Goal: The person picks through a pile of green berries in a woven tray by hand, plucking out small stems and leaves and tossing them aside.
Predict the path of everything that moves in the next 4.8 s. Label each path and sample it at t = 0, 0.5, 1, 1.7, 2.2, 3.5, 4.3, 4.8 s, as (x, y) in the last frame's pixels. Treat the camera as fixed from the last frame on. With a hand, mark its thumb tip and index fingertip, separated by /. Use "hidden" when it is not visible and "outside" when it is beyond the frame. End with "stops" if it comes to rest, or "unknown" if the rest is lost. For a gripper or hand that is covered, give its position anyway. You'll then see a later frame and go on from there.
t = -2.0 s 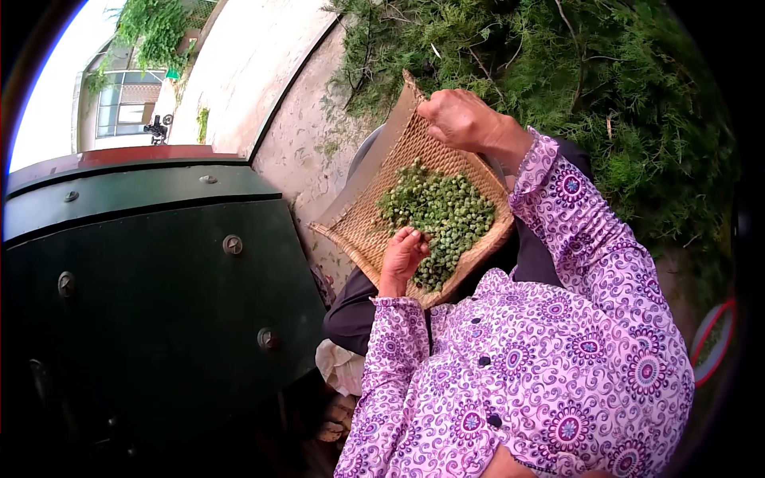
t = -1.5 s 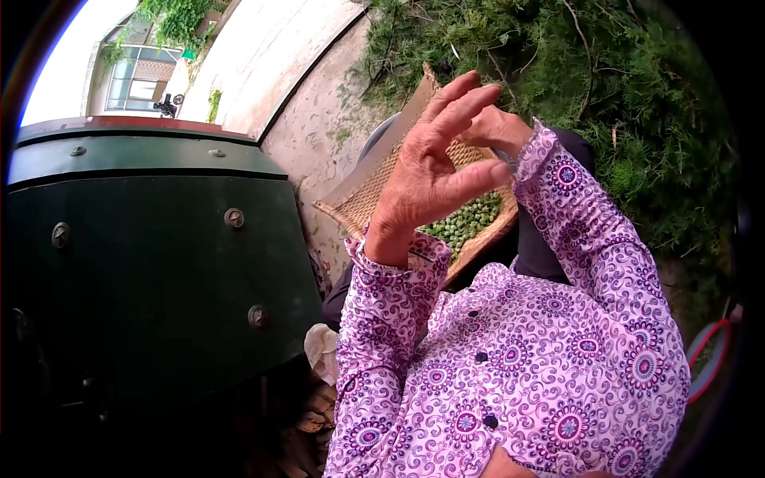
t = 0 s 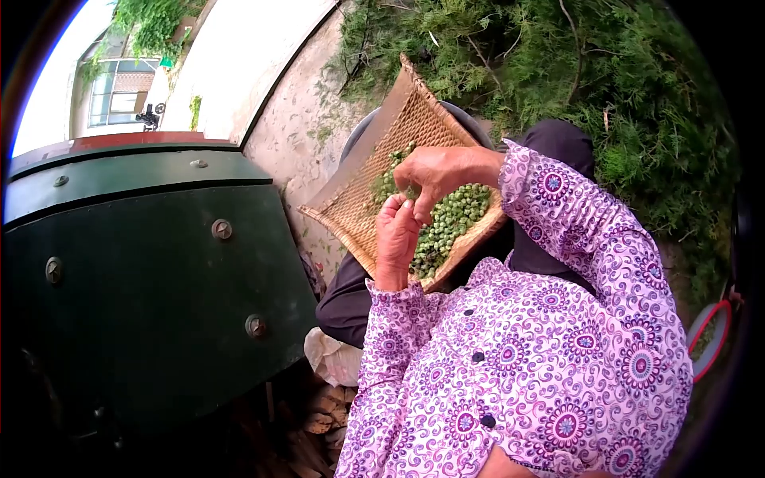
pile of green berries: (445, 217) (445, 217) (428, 195) (424, 193) (421, 219) (421, 219) (418, 214) (419, 208)
small bunch of green stems and leaves: hidden hidden hidden hidden (419, 217) (286, 179) hidden hidden
left hand: (409, 200)/(410, 197) (425, 221)/(428, 214) (454, 226)/(452, 225) (455, 217)/(452, 216) (417, 214)/(417, 211) (262, 189)/(276, 177) (417, 213)/(399, 209) (447, 226)/(432, 205)
right hand: (423, 211)/(410, 187) (432, 169)/(424, 164) (430, 151)/(427, 149) (432, 153)/(430, 153) (428, 213)/(410, 177) (431, 212)/(433, 201) (410, 194)/(401, 175) (408, 177)/(396, 156)

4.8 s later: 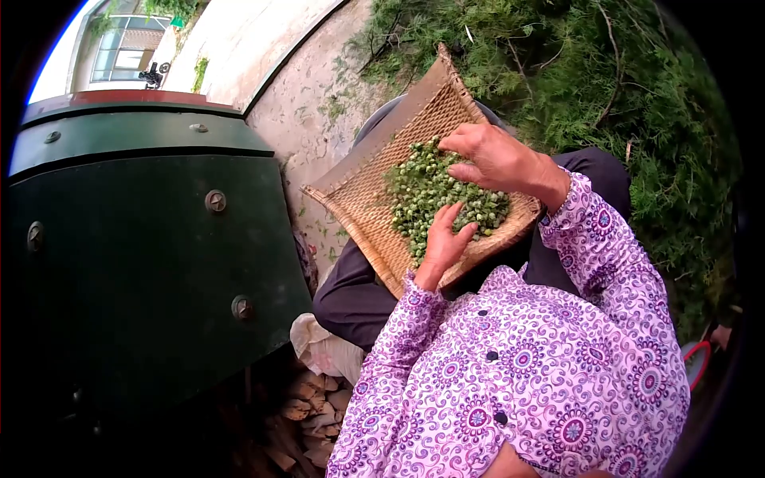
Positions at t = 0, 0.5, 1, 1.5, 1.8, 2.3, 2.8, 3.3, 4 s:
pile of green berries: (436, 198) (436, 198) (436, 198) (436, 198) (433, 210) (418, 220) (393, 232) stops
left hand: (471, 226)/(457, 202) (368, 251)/(359, 238) (307, 198)/(307, 188) (286, 194)/(296, 186) (298, 193)/(307, 186) (309, 191)/(318, 184) (358, 183)/(367, 177) (444, 217)/(444, 199) (282, 184)/(292, 172)
right hand: (457, 171)/(446, 145) (478, 170)/(472, 152) (482, 179)/(485, 165) (488, 189)/(488, 182) (465, 211)/(468, 205) (473, 216)/(472, 210) (484, 211)/(488, 212) (461, 195)/(454, 190) (512, 199)/(512, 189)

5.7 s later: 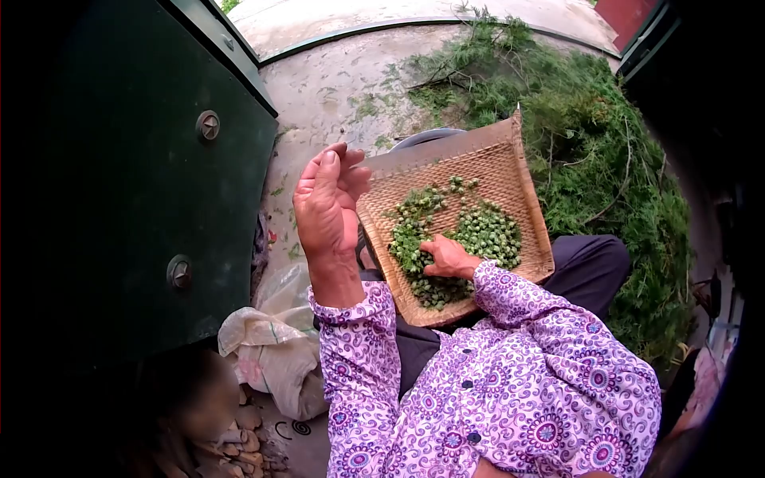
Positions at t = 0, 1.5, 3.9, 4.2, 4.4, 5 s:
pile of green berries: (449, 233) (441, 247) (441, 250) (447, 246) (446, 246) (460, 264)
left hand: (329, 155)/(340, 148) (364, 159)/(375, 153) (401, 170)/(406, 166) (399, 171)/(404, 166) (400, 171)/(405, 166) (445, 203)/(441, 195)
right hand: (429, 270)/(422, 247) (444, 239)/(440, 228) (455, 241)/(453, 242) (436, 251)/(433, 249) (433, 254)/(434, 250) (461, 246)/(464, 245)

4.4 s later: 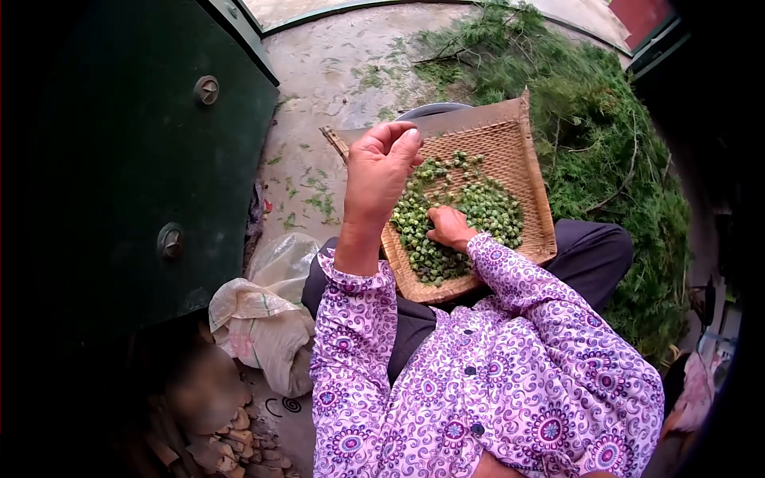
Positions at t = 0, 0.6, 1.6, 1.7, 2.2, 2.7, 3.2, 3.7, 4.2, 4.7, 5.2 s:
pile of green berries: (452, 219) (471, 235) (471, 235) (471, 235) (465, 223) (481, 235) (481, 235) (481, 235) (481, 222) (473, 221) (473, 221)
left hand: (413, 131)/(418, 127) (457, 171)/(452, 163) (443, 201)/(440, 191) (443, 199)/(439, 191) (440, 200)/(435, 191) (465, 227)/(462, 207) (489, 232)/(490, 225) (454, 211)/(446, 196) (469, 184)/(463, 155) (458, 182)/(451, 155) (455, 180)/(446, 155)
right hand: (434, 229)/(435, 225) (466, 221)/(470, 220) (518, 215)/(517, 211) (497, 229)/(497, 225) (469, 243)/(468, 241) (493, 219)/(495, 224) (502, 212)/(500, 214) (522, 205)/(525, 198) (439, 229)/(462, 198) (494, 208)/(497, 199) (500, 203)/(501, 200)

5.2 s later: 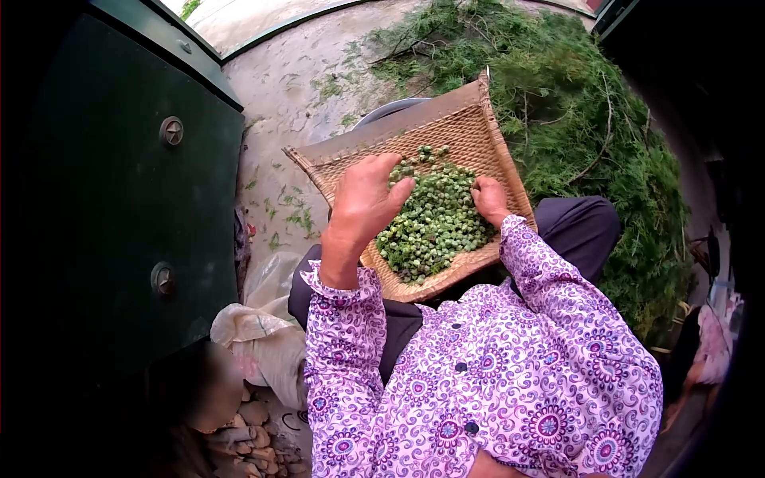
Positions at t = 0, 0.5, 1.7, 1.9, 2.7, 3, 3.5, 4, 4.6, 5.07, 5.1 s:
pile of green berries: (433, 220) (428, 219) (464, 220) (464, 220) (462, 200) (466, 197) (451, 199) (454, 206) (452, 210) (455, 202) (455, 202)
left hand: (407, 182)/(396, 157) (406, 182)/(393, 158) (442, 214)/(443, 208) (405, 219)/(398, 201) (468, 231)/(465, 230) (488, 200)/(486, 197) (482, 212)/(477, 213) (453, 188)/(452, 188) (455, 202)/(451, 202) (485, 205)/(484, 206) (485, 205)/(484, 206)
right hand: (474, 190)/(476, 187) (459, 201)/(458, 200) (534, 174)/(531, 172) (560, 140)/(556, 139) (564, 125)/(566, 119) (560, 121)/(564, 114) (558, 118)/(560, 114) (556, 115)/(553, 117) (545, 119)/(550, 117) stops

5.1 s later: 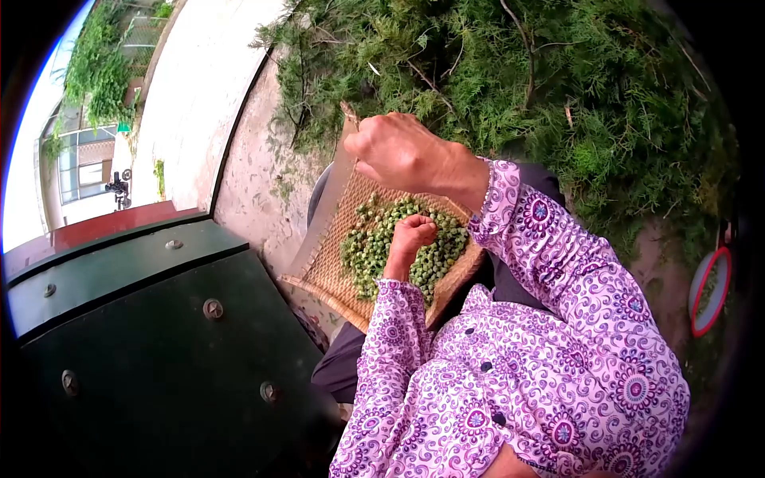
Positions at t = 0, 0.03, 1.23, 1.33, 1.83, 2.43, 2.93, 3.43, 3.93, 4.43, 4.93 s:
pile of green berries: (402, 246) (402, 246) (389, 252) (391, 251) (395, 261) (395, 261) (395, 261) (408, 257) (400, 274) stops
left hand: (434, 224)/(434, 225) (433, 224)/(433, 225) (453, 225)/(445, 226) (451, 227)/(446, 227) (345, 258)/(344, 258) (356, 243)/(349, 242) (352, 245)/(351, 249) (378, 243)/(376, 237) (364, 266)/(365, 273) (381, 298)/(384, 300) (402, 307)/(396, 294)
right hand: (369, 160)/(372, 153) (369, 161)/(372, 154) (361, 174)/(364, 165) (362, 177)/(365, 167) (366, 176)/(373, 169) (364, 173)/(371, 174) (371, 175)/(375, 175) (364, 169)/(373, 179) (365, 208)/(358, 193) (384, 284)/(377, 280) (386, 278)/(385, 292)

